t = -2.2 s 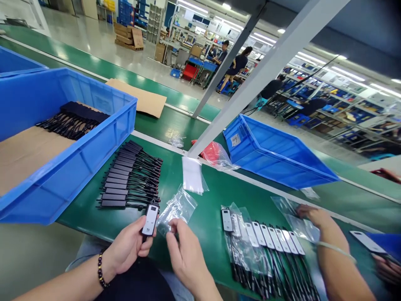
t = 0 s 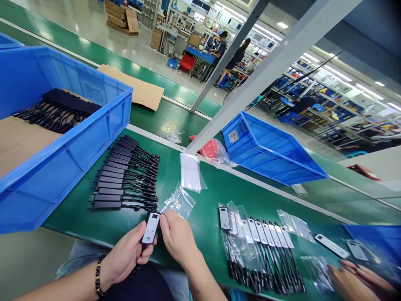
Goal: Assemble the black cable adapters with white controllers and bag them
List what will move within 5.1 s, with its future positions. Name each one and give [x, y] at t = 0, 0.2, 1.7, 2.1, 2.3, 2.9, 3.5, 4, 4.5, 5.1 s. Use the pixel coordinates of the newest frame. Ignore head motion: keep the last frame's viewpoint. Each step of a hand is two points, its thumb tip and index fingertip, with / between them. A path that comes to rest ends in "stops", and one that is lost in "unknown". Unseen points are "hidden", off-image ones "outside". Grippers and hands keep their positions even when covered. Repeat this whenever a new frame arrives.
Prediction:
black cable adapter with white controller: [151, 228] [151, 228] [145, 255] [131, 243] [132, 246] [147, 251] [161, 236] [165, 232] [173, 231] [164, 240]
clear plastic bag: [179, 204] [179, 204] [183, 219] [180, 220] [181, 222] [171, 222] [168, 232] [174, 233] [168, 255] [169, 272]
small green-handled tool: hidden hidden hidden hidden hidden hidden hidden [183, 288] outside [193, 263]
left hand: [146, 222]/[155, 232] [146, 221]/[155, 232] [137, 273]/[131, 288] [123, 260]/[118, 276] [124, 265]/[118, 281] [141, 264]/[144, 236] [158, 254]/[160, 253] [148, 274]/[156, 243] [152, 284]/[167, 260] [171, 278]/[165, 274]
right hand: [163, 216]/[163, 226] [165, 221]/[167, 236] [174, 249]/[169, 253] [169, 248]/[163, 249] [168, 247]/[166, 253] [162, 259]/[158, 259] [163, 256]/[164, 261] [173, 243]/[175, 249] [167, 272]/[171, 282] [182, 225]/[181, 238]

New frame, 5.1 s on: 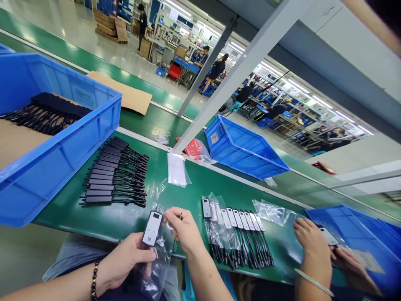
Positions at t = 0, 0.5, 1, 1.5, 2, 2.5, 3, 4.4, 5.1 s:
black cable adapter with white controller: [152, 228] [157, 215] [213, 206] [211, 205] stops
clear plastic bag: [157, 253] [164, 229] [212, 216] stops
black cable adapter with white controller: [98, 199] [98, 199] [98, 199] [100, 197] [100, 211] [143, 198] [148, 198] [146, 195] [146, 195]
small green-handled tool: [176, 241] [177, 229] [171, 227] [165, 225] [159, 224] [152, 230] [162, 199] hidden hidden
left hand: [157, 255]/[153, 253] [167, 239]/[169, 235] [134, 241]/[135, 230] [90, 201]/[86, 195] [95, 215]/[96, 202] [140, 195]/[139, 192] [145, 191]/[154, 198] stops
right hand: [167, 211]/[167, 222] [167, 223]/[169, 234] [213, 207]/[215, 211] [206, 206]/[210, 212] [128, 221]/[125, 220] [143, 226]/[145, 232] [164, 201]/[161, 206] [157, 190]/[156, 198] [156, 190]/[156, 200]

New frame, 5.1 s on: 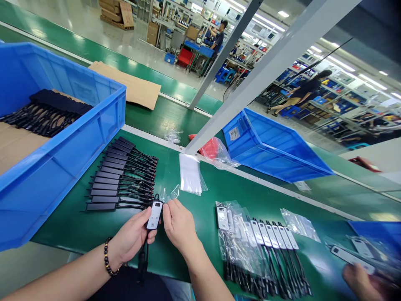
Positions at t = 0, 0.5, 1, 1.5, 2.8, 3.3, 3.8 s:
black cable adapter with white controller: [155, 215] [155, 215] [154, 215] [151, 218] [140, 262] [170, 230] [165, 234]
clear plastic bag: hidden hidden hidden [191, 172] [194, 180] [184, 220] [182, 219]
left hand: [152, 207]/[161, 215] [152, 208]/[161, 215] [152, 207]/[162, 214] [152, 242]/[160, 218] [139, 278]/[144, 276] [173, 254]/[174, 246] [167, 254]/[169, 247]
right hand: [167, 205]/[166, 214] [167, 205]/[167, 215] [169, 209]/[169, 225] [194, 191]/[191, 188] [200, 196]/[198, 197] [181, 253]/[181, 241] [173, 257]/[172, 249]

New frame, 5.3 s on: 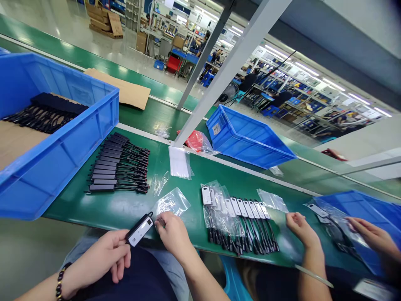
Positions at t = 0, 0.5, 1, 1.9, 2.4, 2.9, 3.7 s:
black cable adapter with white controller: [140, 231] [139, 233] [142, 228] [154, 212] [167, 207] [167, 206] [171, 204]
clear plastic bag: [171, 205] [170, 203] [169, 196] [165, 205] [174, 206] [169, 216] [165, 216]
small green-handled tool: hidden hidden hidden [177, 244] [177, 252] [184, 247] [179, 249]
left hand: [133, 248]/[137, 249] [131, 250]/[134, 251] [136, 242]/[135, 248] [153, 224]/[154, 227] [151, 236]/[151, 220] [154, 239]/[160, 228] [154, 237]/[154, 252]
right hand: [159, 222]/[157, 225] [155, 223]/[157, 228] [164, 225]/[157, 222] [163, 234]/[163, 236] [168, 217]/[165, 229] [168, 225]/[172, 234] [165, 229]/[166, 234]

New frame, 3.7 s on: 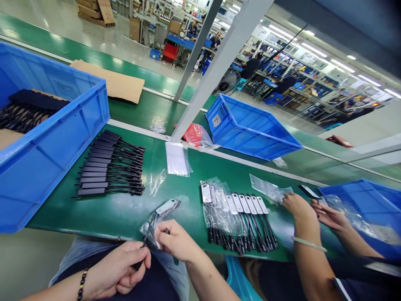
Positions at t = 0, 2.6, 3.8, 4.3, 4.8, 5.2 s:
black cable adapter with white controller: [165, 208] [207, 192] stops
clear plastic bag: [159, 222] [212, 202] stops
black cable adapter with white controller: [91, 191] hidden [140, 200] stops
small green-handled tool: [175, 258] [154, 220] [160, 193] hidden hidden hidden
right hand: [160, 235]/[161, 242] [152, 216]/[151, 216] [161, 195]/[158, 202] [153, 188]/[153, 195] stops

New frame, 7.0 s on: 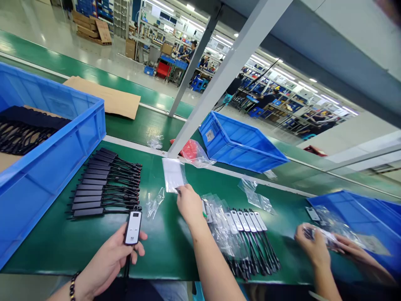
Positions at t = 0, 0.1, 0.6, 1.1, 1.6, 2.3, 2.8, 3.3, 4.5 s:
black cable adapter with white controller: [133, 227] [135, 228] [139, 238] [150, 253] [145, 250] [135, 258] [145, 259] [150, 253] [151, 238]
clear plastic bag: [175, 175] [174, 176] [182, 183] [178, 216] [180, 225] [178, 226] [163, 231] [161, 246] [159, 247]
left hand: [136, 249]/[143, 229] [137, 245]/[143, 235] [139, 257]/[142, 259] [147, 272]/[150, 270] [140, 270]/[147, 250] [129, 278]/[136, 256] [141, 278]/[136, 242] [146, 272]/[149, 279] [162, 265]/[162, 260]
right hand: [180, 195]/[177, 194] [186, 194]/[181, 192] [186, 196]/[185, 199] [168, 234]/[174, 239] [169, 234]/[168, 240] [167, 250]/[165, 253] [158, 268]/[153, 272] [154, 271]/[158, 282] [165, 246]/[171, 262]

